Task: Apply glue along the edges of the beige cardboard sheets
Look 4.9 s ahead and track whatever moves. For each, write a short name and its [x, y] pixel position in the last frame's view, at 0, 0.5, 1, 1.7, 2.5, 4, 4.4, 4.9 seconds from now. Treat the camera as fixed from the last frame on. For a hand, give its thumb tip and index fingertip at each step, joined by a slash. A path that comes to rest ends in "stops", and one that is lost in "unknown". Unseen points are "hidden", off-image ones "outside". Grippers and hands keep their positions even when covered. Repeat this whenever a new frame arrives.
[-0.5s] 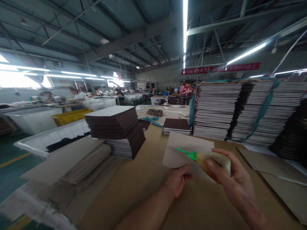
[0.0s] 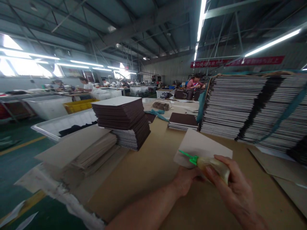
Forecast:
glue bottle with green nozzle: [211, 168] [212, 171] [206, 178] [204, 178] [203, 179] [205, 179] [208, 172] [211, 171]
left hand: [205, 170]/[203, 161] [207, 172]/[205, 164] [204, 169]/[202, 167] [203, 173]/[201, 168] [203, 173]/[201, 169] unknown
right hand: [211, 167]/[214, 160] [210, 174]/[215, 163] [207, 179]/[209, 168] [205, 180]/[206, 169] [203, 182]/[204, 169] [207, 182]/[206, 168] [209, 173]/[210, 162] [209, 174]/[211, 161]

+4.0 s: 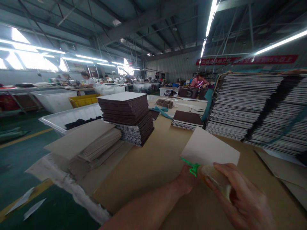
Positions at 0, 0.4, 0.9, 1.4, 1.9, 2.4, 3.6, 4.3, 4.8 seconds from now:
glue bottle with green nozzle: [213, 178] [217, 172] [220, 170] [220, 170] [223, 163] [226, 162] [243, 147] [238, 150] [260, 150]
right hand: [216, 182]/[215, 167] [218, 173]/[219, 161] [218, 173]/[220, 161] [221, 171]/[223, 158] [222, 167]/[225, 156] [221, 167]/[224, 156] [237, 147]/[246, 139] [237, 149]/[244, 139] [253, 150]/[261, 141]

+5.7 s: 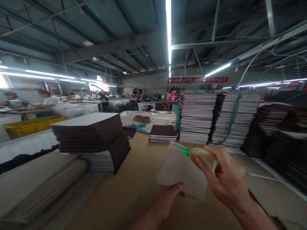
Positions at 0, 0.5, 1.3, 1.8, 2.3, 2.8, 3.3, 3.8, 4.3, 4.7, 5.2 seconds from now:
glue bottle with green nozzle: [202, 158] [208, 160] [221, 166] [223, 168] [227, 167] [231, 170] [235, 172] [233, 171] [238, 174] [244, 177] [240, 176]
right hand: [200, 158]/[204, 150] [205, 161]/[210, 153] [217, 165]/[221, 158] [219, 167]/[224, 161] [222, 165]/[227, 159] [226, 167]/[230, 161] [232, 171]/[236, 166] [231, 170]/[235, 166] [235, 173]/[240, 169] [240, 174]/[245, 171] [240, 174]/[245, 171]

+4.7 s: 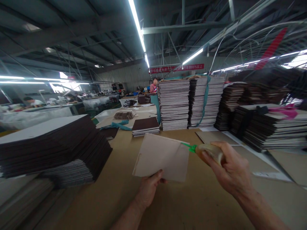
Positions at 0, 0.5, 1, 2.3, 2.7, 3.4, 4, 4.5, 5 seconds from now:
glue bottle with green nozzle: [209, 153] [206, 153] [213, 155] [224, 162] [214, 167] [210, 172] [211, 176] [211, 186] [214, 190]
left hand: [162, 171]/[161, 167] [161, 171]/[160, 166] [160, 170]/[159, 165] [157, 167]/[156, 164] stops
right hand: [206, 152]/[210, 148] [205, 152]/[210, 148] [209, 154]/[214, 150] [220, 160]/[225, 154] [211, 167]/[215, 161] [207, 172]/[211, 165] [208, 180]/[210, 170] [207, 185]/[209, 175] [210, 191]/[210, 180]

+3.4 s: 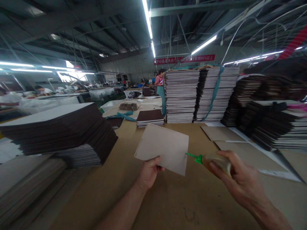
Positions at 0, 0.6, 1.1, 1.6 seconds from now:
glue bottle with green nozzle: [215, 164] [217, 168] [215, 177] [218, 181]
right hand: [213, 163]/[217, 158] [213, 171]/[216, 162] [212, 176]/[213, 167] [214, 182]/[214, 171]

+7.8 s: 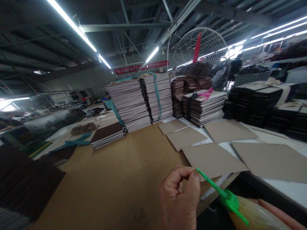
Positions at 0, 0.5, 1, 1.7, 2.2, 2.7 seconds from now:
glue bottle with green nozzle: hidden hidden [297, 220] outside outside outside
left hand: [195, 173]/[200, 180] [207, 170]/[205, 178] outside [247, 228]/[247, 214] [232, 211]/[228, 202] [225, 210]/[220, 204]

